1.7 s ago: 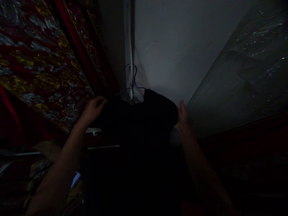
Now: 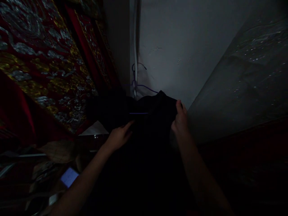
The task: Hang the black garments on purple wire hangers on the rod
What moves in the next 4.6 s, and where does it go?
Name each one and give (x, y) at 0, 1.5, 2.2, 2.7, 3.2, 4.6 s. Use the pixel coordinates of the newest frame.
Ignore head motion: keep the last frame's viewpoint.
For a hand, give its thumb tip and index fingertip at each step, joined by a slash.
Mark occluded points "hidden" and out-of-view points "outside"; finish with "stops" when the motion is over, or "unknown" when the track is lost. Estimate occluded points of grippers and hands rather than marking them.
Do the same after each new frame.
black garment: (137, 147) (136, 148) (137, 149) (131, 148) (132, 157) (131, 155)
left hand: (131, 132)/(135, 123) (137, 147)/(137, 149) (138, 108)/(138, 110) (127, 102)/(128, 102) (112, 133)/(114, 136) (106, 129)/(107, 129)
right hand: (177, 100)/(174, 99) (139, 111)/(138, 115) (140, 108)/(143, 114) (138, 121)/(139, 124) (142, 135)/(143, 141) (148, 113)/(149, 116)

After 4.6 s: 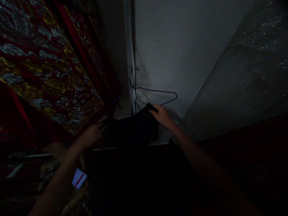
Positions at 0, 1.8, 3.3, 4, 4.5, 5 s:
black garment: (133, 153) (144, 143) (138, 135) (132, 144) (136, 145) (137, 145)
purple wire hanger: (134, 96) (133, 94) (147, 83) (136, 92) stops
left hand: (107, 128)/(108, 129) (116, 98)/(118, 96) (104, 118)/(111, 116) (121, 133)/(121, 132) (136, 150)/(134, 145) (142, 147)/(143, 148)

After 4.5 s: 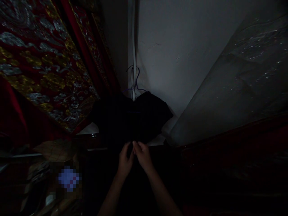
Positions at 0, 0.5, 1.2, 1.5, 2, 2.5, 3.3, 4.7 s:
black garment: (133, 144) (135, 144) (134, 144) (126, 147) (136, 162) (139, 162) (141, 154) (134, 156)
purple wire hanger: (135, 92) (135, 92) (135, 92) (135, 92) (135, 92) (135, 92) (135, 92) (139, 98)
left hand: (132, 149)/(131, 144) (138, 146)/(139, 148) (125, 104)/(126, 104) (93, 107)/(95, 109) (128, 132)/(128, 131) (133, 145)/(135, 144) (106, 123)/(105, 130) (122, 98)/(124, 97)
right hand: (134, 142)/(135, 151) (141, 105)/(140, 112) (137, 118)/(137, 122) (134, 133)/(133, 137) (137, 137)/(137, 133) (140, 120)/(135, 118) (155, 110)/(156, 111) (149, 120)/(146, 116)

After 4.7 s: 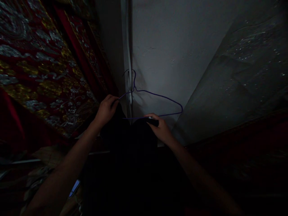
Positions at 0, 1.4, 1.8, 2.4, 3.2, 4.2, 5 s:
black garment: (133, 159) (137, 153) (113, 161) (129, 141) (134, 147) (132, 146) (129, 147)
purple wire hanger: (136, 101) (118, 101) (90, 130) (125, 88) (128, 97) stops
left hand: (119, 101)/(121, 100) (112, 95)/(124, 97) (101, 134)/(97, 141) (120, 124)/(125, 116) (132, 148)/(124, 136) (141, 147)/(140, 142) (104, 95)/(106, 96)
right hand: (146, 122)/(144, 118) (155, 139)/(152, 130) (145, 126)/(143, 115) (167, 89)/(156, 91) (133, 149)/(134, 153) (136, 99)/(137, 105) (134, 119)/(136, 124)

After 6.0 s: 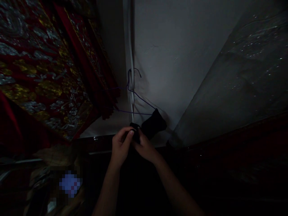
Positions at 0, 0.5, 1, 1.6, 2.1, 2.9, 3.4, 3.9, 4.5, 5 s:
black garment: (137, 162) (139, 162) (130, 154) (136, 144) (140, 147) (139, 143) (128, 164) (136, 155) (134, 153) (129, 150)
purple wire hanger: (129, 100) (129, 100) (129, 100) (133, 96) (131, 97) (121, 95) (121, 128) (147, 104) (137, 97) (137, 97)
left hand: (130, 131)/(132, 131) (132, 143)/(134, 139) (102, 125)/(103, 126) (106, 106)/(109, 104) (108, 100)/(109, 99) (112, 99)/(111, 100) (142, 118)/(147, 121) (110, 123)/(120, 125) (117, 143)/(114, 140) (121, 147)/(120, 144)
right hand: (130, 139)/(129, 130) (143, 118)/(137, 112) (144, 113)/(147, 118) (162, 104)/(162, 101) unknown

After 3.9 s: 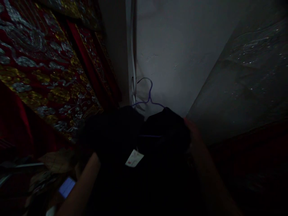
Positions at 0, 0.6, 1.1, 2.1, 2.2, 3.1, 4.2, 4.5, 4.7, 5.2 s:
black garment: (137, 159) (136, 157) (130, 154) (136, 154) (136, 154) (136, 155) (140, 152) stops
purple wire hanger: (149, 108) (139, 102) stops
left hand: (112, 127)/(122, 129) (119, 147)/(116, 144) (123, 151)/(121, 148) (135, 162)/(133, 157) (136, 160)/(134, 156) (138, 160)/(138, 164) (140, 115)/(140, 117) (141, 112)/(142, 114) (142, 115)/(143, 116) (141, 114)/(141, 117)
right hand: (181, 117)/(178, 119) (176, 129)/(177, 126) (144, 139)/(141, 138) (124, 166)/(129, 145) (128, 165)/(133, 145) (142, 153)/(141, 159) (143, 117)/(141, 123) (143, 115)/(145, 123) (146, 116)/(144, 122) (145, 118)/(145, 125)

